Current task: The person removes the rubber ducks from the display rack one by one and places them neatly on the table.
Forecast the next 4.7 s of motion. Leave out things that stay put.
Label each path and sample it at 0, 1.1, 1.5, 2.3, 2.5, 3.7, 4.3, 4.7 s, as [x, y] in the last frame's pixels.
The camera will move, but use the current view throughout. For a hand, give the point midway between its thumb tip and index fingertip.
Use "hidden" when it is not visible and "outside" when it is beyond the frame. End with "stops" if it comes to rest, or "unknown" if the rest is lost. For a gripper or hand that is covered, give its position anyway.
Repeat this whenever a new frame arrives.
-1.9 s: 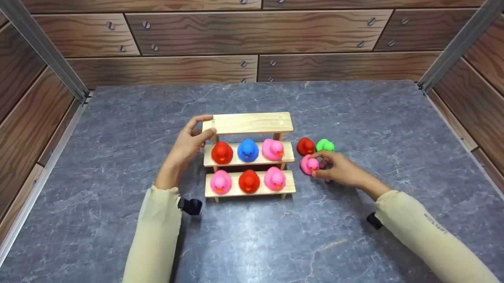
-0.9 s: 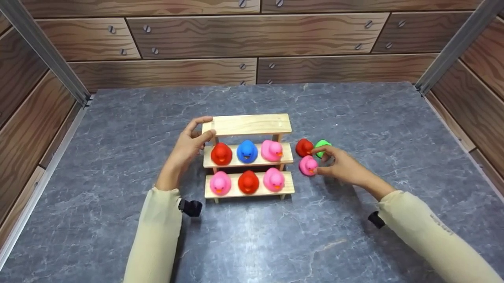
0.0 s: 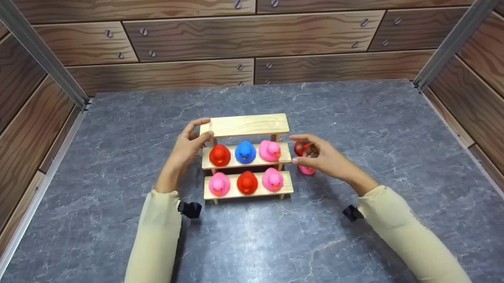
pink rubber duck: [269, 151] [269, 151] [269, 151] [270, 152] [269, 152] [282, 155] [304, 154] [320, 155]
right hand: [296, 153] [282, 156] [281, 158] [280, 157] [281, 157] [291, 161] [311, 161] [327, 161]

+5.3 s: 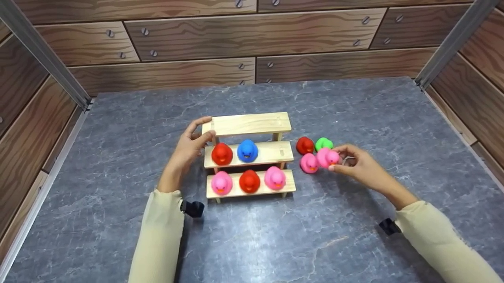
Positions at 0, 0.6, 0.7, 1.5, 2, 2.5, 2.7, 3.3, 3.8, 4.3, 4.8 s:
pink rubber duck: [328, 158] [329, 162] [330, 163] [336, 162] [338, 161] [339, 162] [339, 163] [342, 159] [345, 153] [345, 147] [343, 146]
right hand: [334, 164] [336, 169] [336, 169] [342, 167] [344, 167] [345, 168] [345, 168] [349, 164] [352, 159] [353, 153] [351, 152]

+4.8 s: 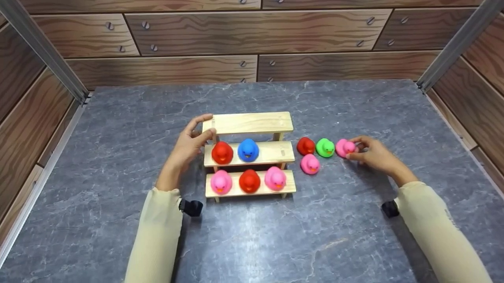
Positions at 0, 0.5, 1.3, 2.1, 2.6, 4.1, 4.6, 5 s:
right hand: [352, 154] [354, 149] [356, 142] [325, 146] [292, 158] [256, 152] [253, 152] [253, 155]

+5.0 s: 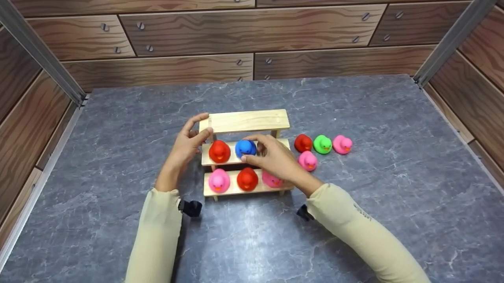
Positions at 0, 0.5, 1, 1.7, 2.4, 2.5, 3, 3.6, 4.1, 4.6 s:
blue rubber duck: [246, 149] [246, 150] [248, 150] [256, 149] [284, 143] [287, 143] [304, 141] [324, 143] [333, 149] [331, 158]
right hand: [250, 153] [251, 154] [253, 154] [262, 154] [290, 148] [292, 148] [309, 145] [328, 147] [337, 153] [335, 163]

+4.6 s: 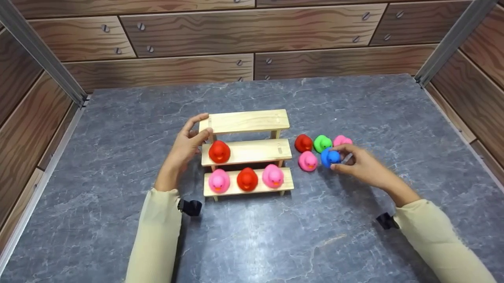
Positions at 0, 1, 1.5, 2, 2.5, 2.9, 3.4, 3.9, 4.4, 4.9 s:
right hand: [335, 163] [334, 167] [334, 168] [333, 167] [334, 161] [329, 155] [317, 153] [301, 152] [286, 153] [262, 155]

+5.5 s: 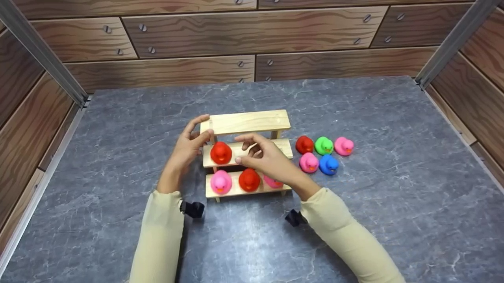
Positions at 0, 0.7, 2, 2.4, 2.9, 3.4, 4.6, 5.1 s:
red rubber duck: [220, 153] [220, 153] [221, 153] [222, 153] [225, 151] [226, 151] [263, 150] [297, 144]
right hand: [244, 154] [234, 155] [229, 157] [231, 158] [233, 156] [234, 156] [273, 156] [305, 151]

